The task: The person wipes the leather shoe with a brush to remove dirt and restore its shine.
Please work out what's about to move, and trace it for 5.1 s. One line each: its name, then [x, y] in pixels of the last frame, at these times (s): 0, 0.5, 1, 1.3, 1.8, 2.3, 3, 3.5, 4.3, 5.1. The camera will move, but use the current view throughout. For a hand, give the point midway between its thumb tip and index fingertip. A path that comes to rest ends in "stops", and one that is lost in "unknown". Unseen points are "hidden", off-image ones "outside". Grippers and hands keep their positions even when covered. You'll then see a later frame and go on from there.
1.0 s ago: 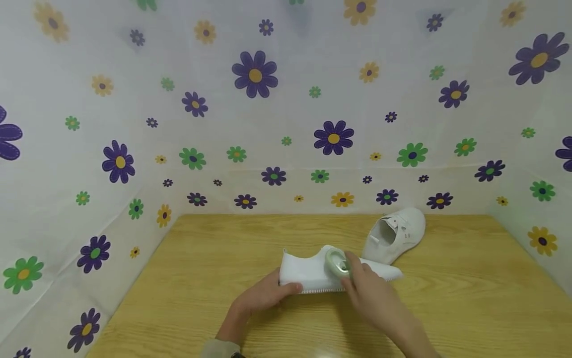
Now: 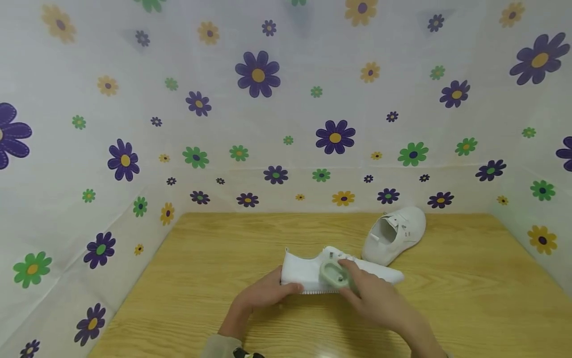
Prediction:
pale green shoe brush: [336, 275] [332, 275] [344, 266] [350, 279] [343, 276] [352, 266] [355, 275] [360, 266] [374, 270] [370, 266]
right hand: [327, 269] [323, 269] [336, 261] [339, 270] [334, 269] [345, 261] [347, 267] [352, 261] [363, 265] [359, 263]

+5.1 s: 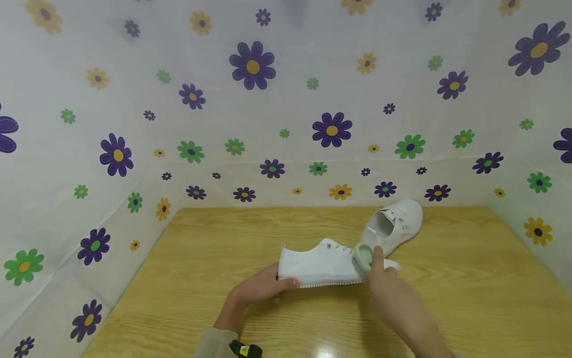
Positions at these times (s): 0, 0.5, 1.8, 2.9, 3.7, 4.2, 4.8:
pale green shoe brush: [366, 260] [327, 265] [316, 265] [336, 270] [331, 270] [328, 268] [334, 268]
right hand: [356, 257] [321, 261] [316, 259] [323, 263] [318, 263] [320, 262] [331, 259]

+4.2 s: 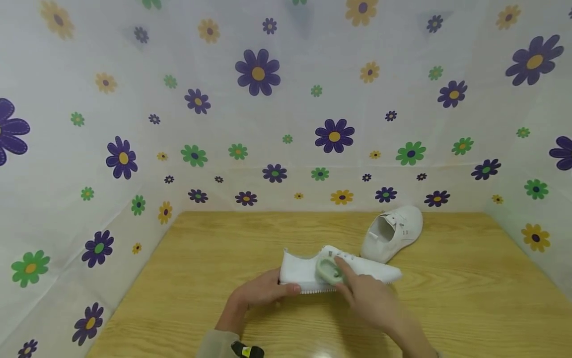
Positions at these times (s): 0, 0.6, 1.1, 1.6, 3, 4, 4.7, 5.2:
white leather shoe: [336, 271] [336, 270] [335, 270] [336, 272] [331, 276] stops
pale green shoe brush: [332, 271] [338, 272] [387, 261] [395, 265] [369, 265] [365, 268] [376, 280] [377, 283]
right hand: [324, 266] [334, 263] [371, 253] [380, 254] [361, 259] [360, 264] [364, 270] [366, 274]

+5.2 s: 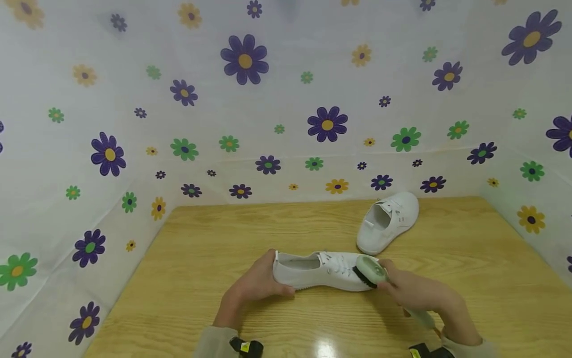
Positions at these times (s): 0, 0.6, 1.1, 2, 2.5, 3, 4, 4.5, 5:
pale green shoe brush: [373, 272] [388, 268] [394, 264] [385, 269] [399, 275] [395, 277] [400, 278] [402, 277] [400, 272]
right hand: [362, 264] [373, 261] [383, 257] [376, 262] [386, 269] [381, 272] [387, 274] [386, 272] [386, 267]

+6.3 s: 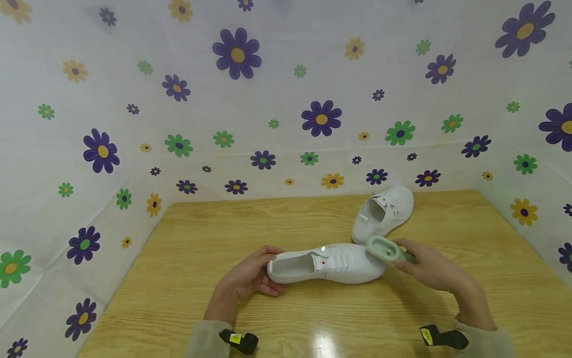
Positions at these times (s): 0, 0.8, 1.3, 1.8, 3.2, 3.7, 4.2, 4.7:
pale green shoe brush: [386, 251] [376, 245] [321, 268] [306, 270] [304, 259] [304, 258] [289, 266] [286, 272]
right hand: [374, 248] [364, 242] [320, 259] [308, 257] [296, 258] [295, 258] [292, 257] [289, 263]

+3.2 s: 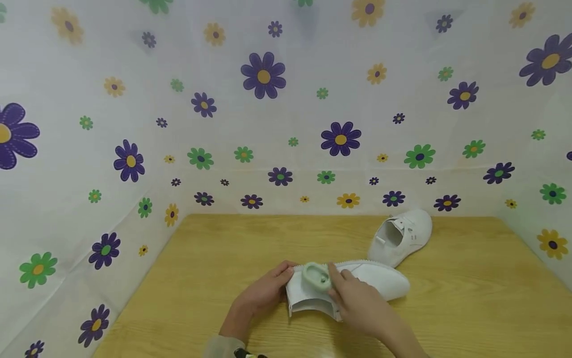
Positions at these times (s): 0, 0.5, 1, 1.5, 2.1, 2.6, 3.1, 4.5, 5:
pale green shoe brush: [319, 277] [319, 276] [304, 283] [300, 289] [313, 280] [317, 280] [320, 288] [358, 273] [364, 270]
right hand: [311, 275] [310, 276] [307, 275] [304, 280] [312, 275] [314, 273] [318, 275] [351, 265] [356, 264]

